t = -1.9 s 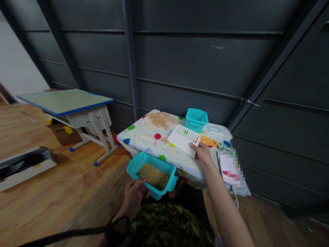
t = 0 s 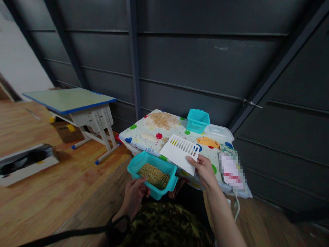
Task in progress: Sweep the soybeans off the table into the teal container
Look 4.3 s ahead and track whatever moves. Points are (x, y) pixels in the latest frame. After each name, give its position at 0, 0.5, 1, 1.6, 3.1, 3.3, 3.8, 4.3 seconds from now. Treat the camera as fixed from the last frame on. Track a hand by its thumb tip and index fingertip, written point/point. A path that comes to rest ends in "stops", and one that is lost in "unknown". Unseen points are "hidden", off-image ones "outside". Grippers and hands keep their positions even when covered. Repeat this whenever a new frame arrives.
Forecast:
white slotted plastic scraper: (180, 154) (179, 145) (179, 145) (183, 138) (177, 137) (178, 139) (180, 150) (180, 156)
right hand: (187, 157)/(186, 154) (184, 148)/(183, 147) (186, 149)/(185, 147) (187, 141)/(189, 140) (183, 139)/(184, 138) (184, 142)/(186, 141) (186, 153)/(186, 152) (186, 159)/(185, 157)

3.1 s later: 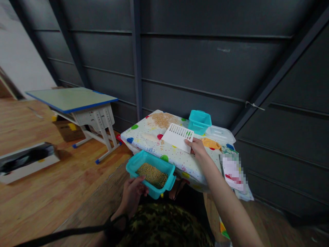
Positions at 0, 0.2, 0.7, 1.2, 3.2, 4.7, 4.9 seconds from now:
white slotted plastic scraper: (178, 138) (179, 140) (182, 151) (182, 157) (178, 139) (174, 143) (170, 139)
right hand: (184, 140)/(185, 139) (186, 143)/(187, 143) (188, 155)/(188, 153) (188, 161)/(187, 158) (184, 142)/(185, 141) (183, 148)/(181, 147) (179, 145)/(178, 144)

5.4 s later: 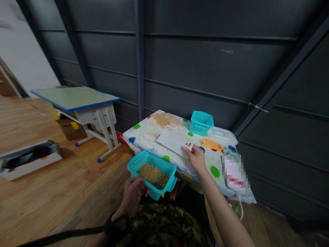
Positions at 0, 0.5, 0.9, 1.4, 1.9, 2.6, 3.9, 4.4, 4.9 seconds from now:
white slotted plastic scraper: (175, 142) (182, 147) (170, 135) (167, 134) (161, 125) (159, 129) (164, 124) (174, 125) (182, 126)
left hand: (147, 175)/(143, 184) (146, 176)/(141, 185) (147, 178)/(144, 187) (144, 178)/(141, 188) stops
right hand: (182, 146)/(182, 146) (190, 151)/(189, 150) (176, 138)/(177, 137) (174, 137)/(176, 137) (166, 128)/(168, 128) (164, 136)/(164, 141) (167, 129)/(167, 128) (177, 130)/(178, 129) (185, 131)/(186, 129)

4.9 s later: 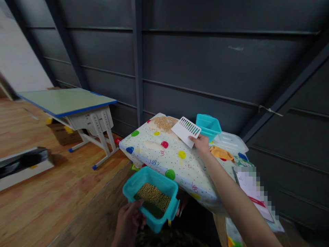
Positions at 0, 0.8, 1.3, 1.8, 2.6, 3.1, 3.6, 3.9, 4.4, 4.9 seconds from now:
white slotted plastic scraper: (186, 132) (176, 130) (184, 130) (183, 130) (188, 133) (186, 134) (186, 134) (187, 136) (186, 135) (183, 134)
right hand: (189, 136)/(190, 135) (180, 135)/(180, 134) (189, 135)/(189, 133) (187, 135)/(188, 133) (194, 138)/(194, 137) (192, 139)/(192, 137) (192, 140)/(192, 138) (193, 141)/(193, 138) (191, 142)/(192, 139) (190, 140)/(190, 139)

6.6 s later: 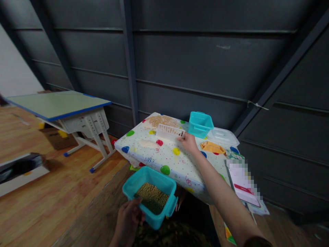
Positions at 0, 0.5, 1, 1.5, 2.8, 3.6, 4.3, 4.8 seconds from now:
teal plastic container with soybeans: (150, 196) (150, 196) (149, 195) (149, 195) (147, 194) stops
white slotted plastic scraper: (170, 134) (162, 136) (166, 133) (165, 143) (168, 139) (150, 133) (149, 137) (159, 124)
right hand: (179, 138)/(178, 140) (171, 142)/(171, 144) (173, 139)/(174, 140) (174, 145)/(174, 142) (175, 151)/(173, 154) (157, 143)/(156, 145) (155, 143)/(156, 142) (161, 129)/(162, 126)

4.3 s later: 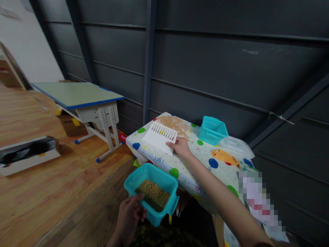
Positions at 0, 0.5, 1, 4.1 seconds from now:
white slotted plastic scraper: (160, 137) (170, 124) (165, 126) (187, 136)
right hand: (166, 144)/(166, 143) (172, 130)/(173, 128) (168, 131)/(168, 130) (195, 140)/(195, 143)

